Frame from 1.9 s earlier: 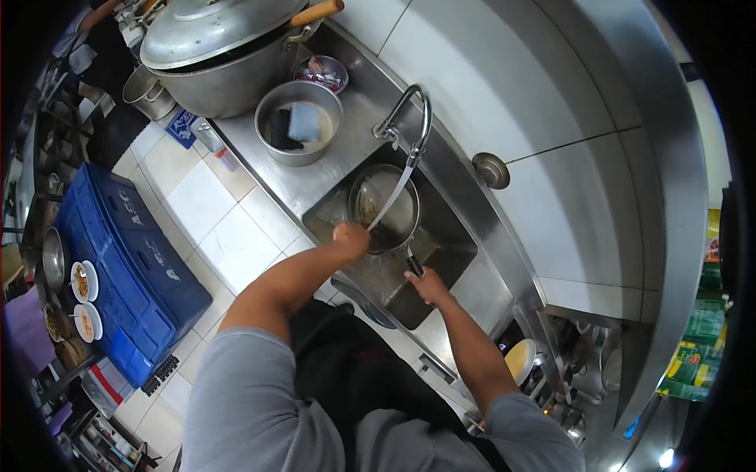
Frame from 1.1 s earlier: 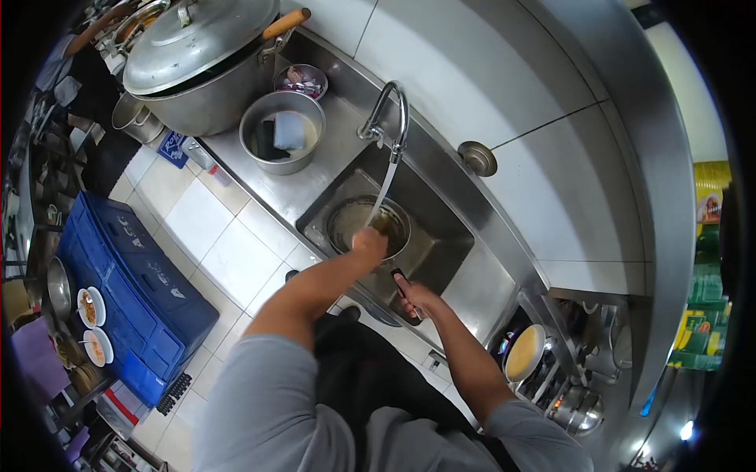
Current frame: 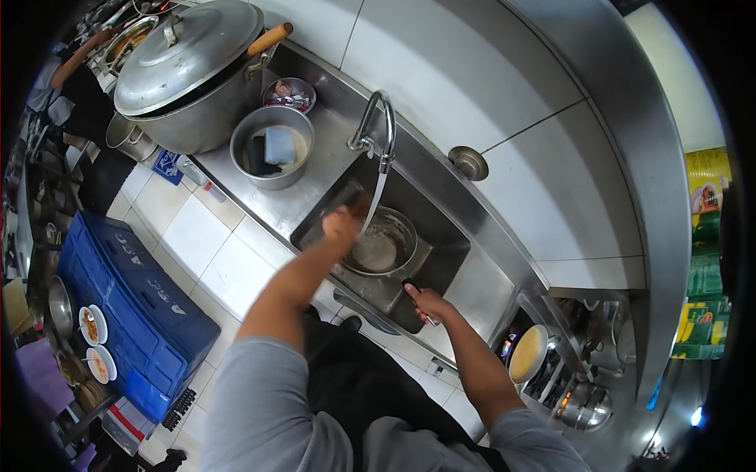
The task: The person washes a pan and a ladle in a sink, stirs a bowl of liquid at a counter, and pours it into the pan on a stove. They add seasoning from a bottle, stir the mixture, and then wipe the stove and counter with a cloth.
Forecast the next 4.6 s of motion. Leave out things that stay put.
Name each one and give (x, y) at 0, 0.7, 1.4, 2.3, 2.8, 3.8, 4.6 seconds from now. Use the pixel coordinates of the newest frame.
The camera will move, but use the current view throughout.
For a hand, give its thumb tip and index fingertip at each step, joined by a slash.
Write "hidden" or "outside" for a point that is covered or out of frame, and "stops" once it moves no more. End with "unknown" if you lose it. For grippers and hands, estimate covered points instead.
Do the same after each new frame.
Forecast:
steel frying pan with black handle: (379, 242) (379, 246) (395, 230) (404, 228) (431, 229) (394, 238) (474, 278)
bamboo scrubbing brush: (354, 208) (364, 233) (377, 265) (346, 239) (303, 185) (304, 191) hidden
left hand: (350, 225)/(349, 221) (369, 230)/(366, 228) (357, 275)/(368, 266) (359, 250)/(347, 231) (284, 222)/(295, 200) (430, 284)/(433, 266) (369, 145)/(378, 143)
right hand: (405, 283)/(414, 301) (399, 314)/(405, 310) (409, 309)/(415, 304) (406, 323)/(411, 313) (441, 323)/(443, 310) (371, 345)/(380, 342) (421, 380)/(430, 370)

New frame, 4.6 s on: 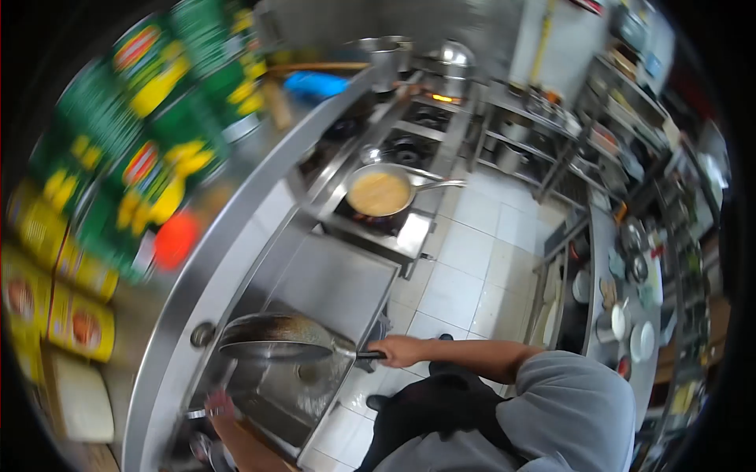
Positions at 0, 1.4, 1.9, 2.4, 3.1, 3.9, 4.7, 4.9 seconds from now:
bunch of spring rolls: hidden hidden hidden hidden (619, 403) (575, 416) (581, 267) (579, 243)
left hand: (221, 395)/(217, 388) (457, 126)/(456, 130) unknown
right hand: (382, 360)/(372, 352) (543, 306)/(542, 308) unknown

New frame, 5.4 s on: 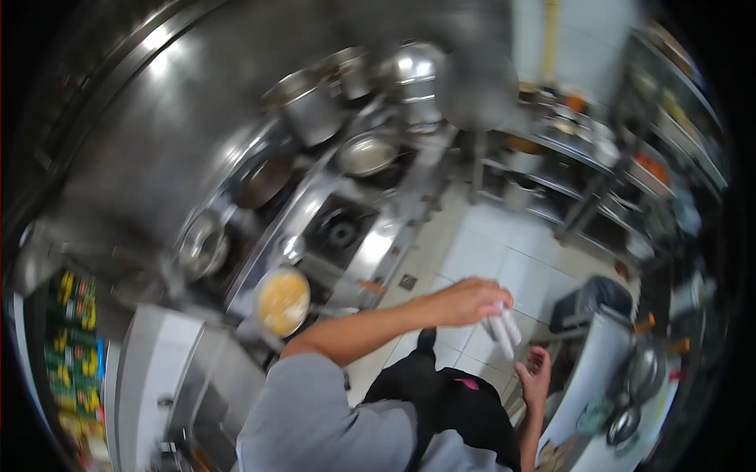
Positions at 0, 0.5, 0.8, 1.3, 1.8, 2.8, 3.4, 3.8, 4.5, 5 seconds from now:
bunch of spring rolls: (502, 328) (272, 168) (277, 194) (276, 187) (269, 181) stops
steel ladle with wooden handle: (325, 267) (325, 267) (325, 267) (325, 267) (325, 267) (325, 267) (311, 254) (285, 298) (301, 334) (291, 325)
left hand: (494, 308)/(503, 302) (262, 155)/(266, 147) (270, 174)/(275, 170) (298, 179)/(297, 171) (378, 273)/(378, 263) (327, 206)/(326, 201) (354, 272)/(345, 277) (324, 334)/(310, 333) (306, 344)/(309, 335) (311, 331)/(313, 332)
right hand: (516, 363)/(531, 351) (508, 366)/(512, 369) (515, 356)/(516, 359) (495, 277)/(496, 283) (402, 255)/(406, 252) (427, 262)/(433, 265) (462, 265)/(463, 266) (462, 269)/(463, 270) (419, 286)/(420, 286) (398, 288)/(399, 289)

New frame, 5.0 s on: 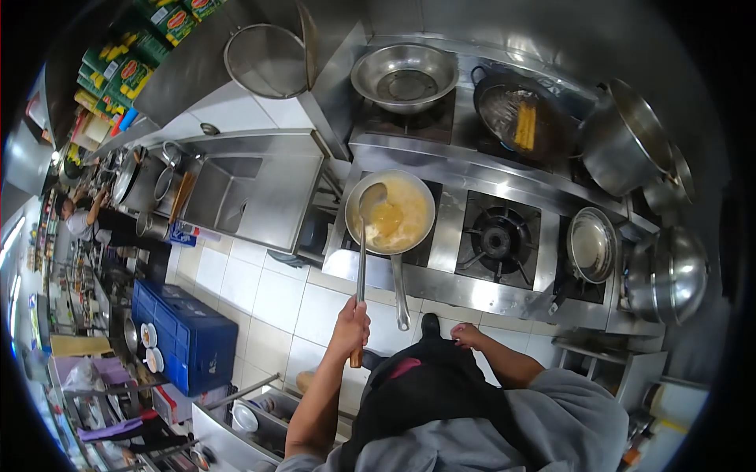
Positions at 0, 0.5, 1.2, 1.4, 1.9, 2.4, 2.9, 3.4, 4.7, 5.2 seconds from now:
steel ladle with wooden handle: (361, 265) (366, 253) (354, 283) stops
left hand: (363, 300)/(364, 294) (356, 296)/(346, 280) (330, 406)/(322, 398) (347, 423)/(340, 416) (351, 435)/(343, 430) outside outside outside outside outside
right hand: (450, 332)/(450, 330) (406, 313)/(407, 315) (373, 276)/(376, 278) (377, 275)/(375, 278) (385, 283)/(384, 290) (286, 464)/(272, 457) outside outside outside (315, 387)/(319, 381)

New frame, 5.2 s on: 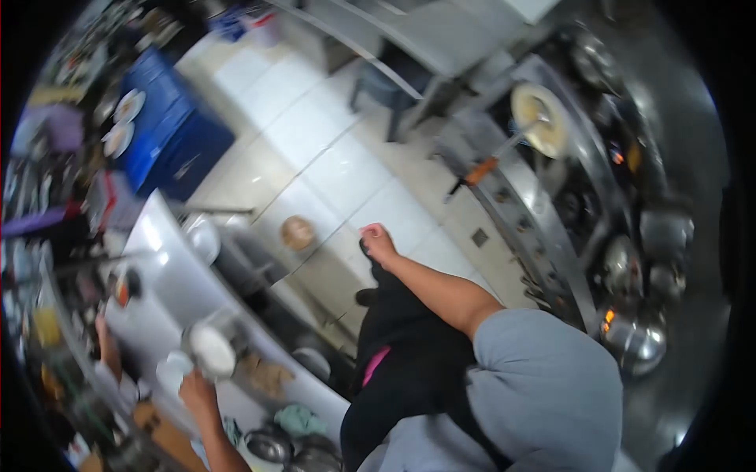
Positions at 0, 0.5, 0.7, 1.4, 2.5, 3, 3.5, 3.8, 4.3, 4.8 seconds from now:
metal spoon: hidden hidden hidden hidden hidden (198, 364) (202, 367) (205, 369) (213, 370) (192, 364)
left hand: (204, 372)/(199, 370) (202, 386)/(203, 376) (200, 379)/(204, 375) (204, 375)/(208, 373) (210, 373)/(206, 367) (184, 367)/(186, 368) (198, 364)/(197, 363) (201, 371)/(204, 366) (211, 374)/(212, 367) (194, 378)/(192, 372)
right hand: (361, 232)/(365, 227) (478, 160)/(473, 166) (478, 158)/(473, 166) (479, 161)/(474, 166) (423, 207)/(427, 208) (236, 358)/(218, 338) stops

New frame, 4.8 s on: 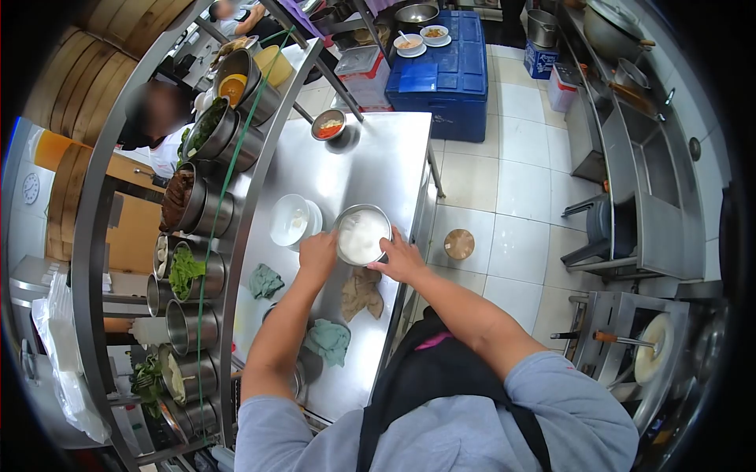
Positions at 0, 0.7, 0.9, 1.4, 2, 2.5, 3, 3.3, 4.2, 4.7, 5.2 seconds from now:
metal spoon: (343, 230) (340, 236) (343, 244) (349, 231) (341, 235) (343, 244) (349, 236) (347, 229) (340, 237) (368, 238) (383, 242)
left hand: (332, 238)/(334, 233) (336, 235)/(339, 236) (339, 244)/(342, 242) (333, 233)/(335, 232) (332, 232)/(335, 230) (339, 241)/(341, 240) (338, 239)/(341, 235) (339, 227)/(339, 227) (334, 240)/(336, 237) (395, 255)/(387, 253) (336, 276)/(338, 273)
right hand: (371, 263)/(384, 243) (371, 264)/(384, 243) (370, 264)/(384, 244) (372, 265)/(383, 241) (372, 265)/(383, 240) (371, 264)/(383, 240) (370, 264)/(384, 241) (371, 264)/(382, 239) (373, 268)/(380, 240) (376, 258)/(379, 248) (374, 269)/(393, 255)

